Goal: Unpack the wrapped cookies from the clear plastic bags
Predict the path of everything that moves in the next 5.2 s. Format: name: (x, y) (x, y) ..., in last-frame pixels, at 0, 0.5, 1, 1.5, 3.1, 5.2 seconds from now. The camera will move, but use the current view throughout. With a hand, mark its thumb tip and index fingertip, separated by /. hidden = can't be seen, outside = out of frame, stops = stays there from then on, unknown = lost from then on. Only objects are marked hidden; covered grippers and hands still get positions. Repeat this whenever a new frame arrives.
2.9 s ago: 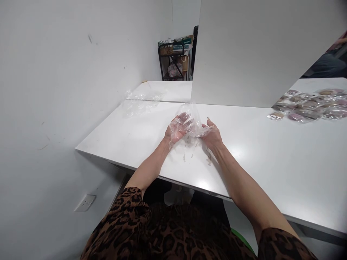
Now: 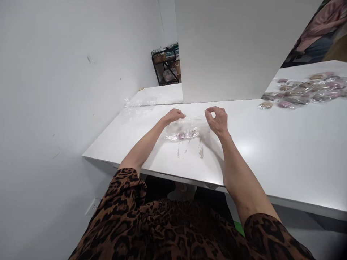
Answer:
clear plastic bag: (187, 127) (174, 129) (179, 108) (183, 119) (181, 128) hidden
wrapped purple cookie: (182, 135) (181, 136) (184, 131) hidden (183, 134) (186, 141)
wrapped yellow cookie: (194, 132) (185, 131) hidden hidden hidden (199, 135)
left hand: (184, 116)/(180, 119) (176, 89)/(172, 95) (164, 50)/(166, 62) (182, 71)/(180, 73) (167, 106)/(165, 109) unknown
right hand: (206, 112)/(205, 113) (201, 111)/(201, 114) (196, 113)/(197, 118) (191, 117)/(187, 118) unknown

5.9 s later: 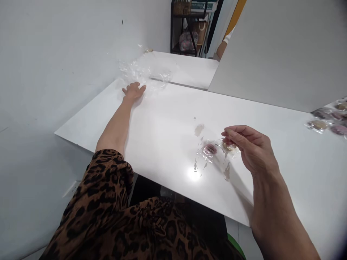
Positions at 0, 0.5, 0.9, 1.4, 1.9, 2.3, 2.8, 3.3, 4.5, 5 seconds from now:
clear plastic bag: (136, 75) (170, 64) (170, 64) (170, 64) (170, 64) (170, 64) (170, 64) (170, 64) hidden hidden
clear plastic bag: hidden hidden (203, 94) (203, 94) (201, 93) (210, 108) (218, 125) (232, 154) (216, 123) (233, 114)
wrapped purple cookie: (210, 149) (210, 149) (213, 150) (217, 152) stops
wrapped brown square cookie: hidden hidden hidden hidden hidden (211, 107) (214, 129) hidden (213, 129) (216, 123)
left hand: (145, 86)/(140, 86) (193, 123)/(188, 124) (216, 156)/(203, 142) (208, 113)/(201, 102) (200, 85)/(200, 88) (206, 91)/(205, 97) (203, 113)/(205, 112) (223, 122)/(222, 126) (196, 106)/(202, 112) (190, 99)/(207, 99)
right hand: (228, 132)/(226, 131) (232, 129)/(232, 129) (230, 131)/(230, 130) (229, 133)/(228, 128) (230, 133)/(227, 131) (224, 130)/(227, 114) (248, 123)/(237, 129) (284, 113)/(259, 123) unknown

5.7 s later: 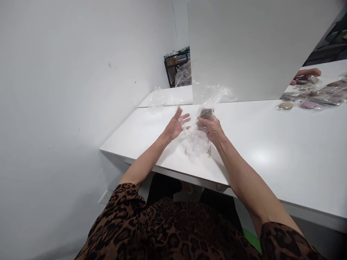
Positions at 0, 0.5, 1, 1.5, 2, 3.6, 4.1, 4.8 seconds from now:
clear plastic bag: (203, 116) (193, 108) (191, 78) (181, 59) (187, 77) (159, 100) stops
wrapped yellow cookie: (209, 133) (209, 133) (209, 133) (209, 133) (209, 133) (209, 133) (212, 134) (213, 118)
wrapped brown square cookie: (206, 114) (197, 116) (202, 120) (201, 126) stops
wrapped golden cookie: hidden (197, 125) (201, 130) (195, 133) stops
left hand: (181, 107)/(187, 109) (186, 91)/(187, 98) (173, 67)/(184, 71) (165, 34)/(173, 42) (179, 67)/(186, 75) (165, 109)/(159, 109) unknown
right hand: (197, 119)/(202, 114) (205, 111)/(199, 114) (213, 113)/(205, 118) (216, 110)/(213, 116) (208, 105)/(204, 107) (205, 114)/(206, 116) (210, 133)/(215, 128) (211, 116)/(220, 117)

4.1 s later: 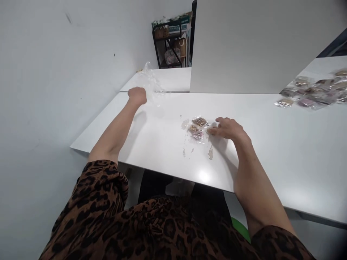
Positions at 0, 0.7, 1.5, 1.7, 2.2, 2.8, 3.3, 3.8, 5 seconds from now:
wrapped purple cookie: (197, 134) (198, 136) (199, 142) (200, 141) (200, 144) (203, 147) (202, 146) (204, 134) (193, 134)
wrapped yellow cookie: (212, 131) (218, 113) (201, 133) (198, 137) hidden hidden hidden hidden (193, 131)
wrapped brown square cookie: (200, 121) (200, 121) (200, 121) (200, 121) (191, 119) (245, 130) (312, 85) hidden hidden
wrapped golden cookie: (193, 129) (196, 129) (196, 137) (196, 139) hidden hidden hidden hidden (193, 136)
right hand: (210, 129)/(214, 123) (214, 110)/(225, 113) (200, 128)/(203, 125) (206, 123)/(210, 123) (188, 120)/(192, 116) (234, 134)/(247, 132) (321, 72)/(334, 66) (212, 138)/(211, 131) (188, 136)/(192, 132)

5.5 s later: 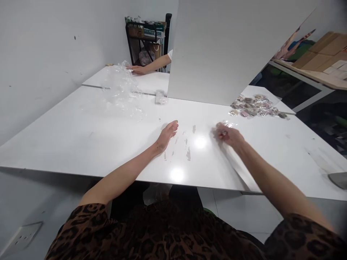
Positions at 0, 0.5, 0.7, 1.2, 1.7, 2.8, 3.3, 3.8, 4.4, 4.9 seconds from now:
clear plastic bag: (160, 97) (160, 97) (160, 97) (160, 97) (160, 97) (175, 116) (168, 123) (168, 122) (173, 127) (190, 129)
wrapped purple cookie: (221, 132) (229, 121) (236, 115) (242, 103) hidden hidden hidden hidden hidden hidden
wrapped yellow cookie: (222, 129) (231, 118) (236, 111) hidden hidden hidden hidden hidden hidden hidden
wrapped golden cookie: (220, 131) (229, 120) (235, 113) hidden hidden hidden hidden hidden hidden hidden
left hand: (177, 121)/(179, 120) (178, 124)/(178, 121) (178, 127)/(178, 123) (175, 126)/(174, 121) (177, 127)/(176, 122) (159, 111)/(157, 104) (174, 123)/(166, 116) (170, 119)/(163, 115) (169, 112)/(172, 119) (174, 119)/(174, 124)
right hand: (212, 126)/(214, 127) (225, 119)/(230, 117) (229, 117)/(231, 115) (236, 105)/(240, 103) (229, 107)/(228, 110) (182, 113)/(184, 114) (176, 123)/(179, 119) (183, 119)/(183, 119) (185, 120)/(187, 118) (208, 111)/(208, 109)

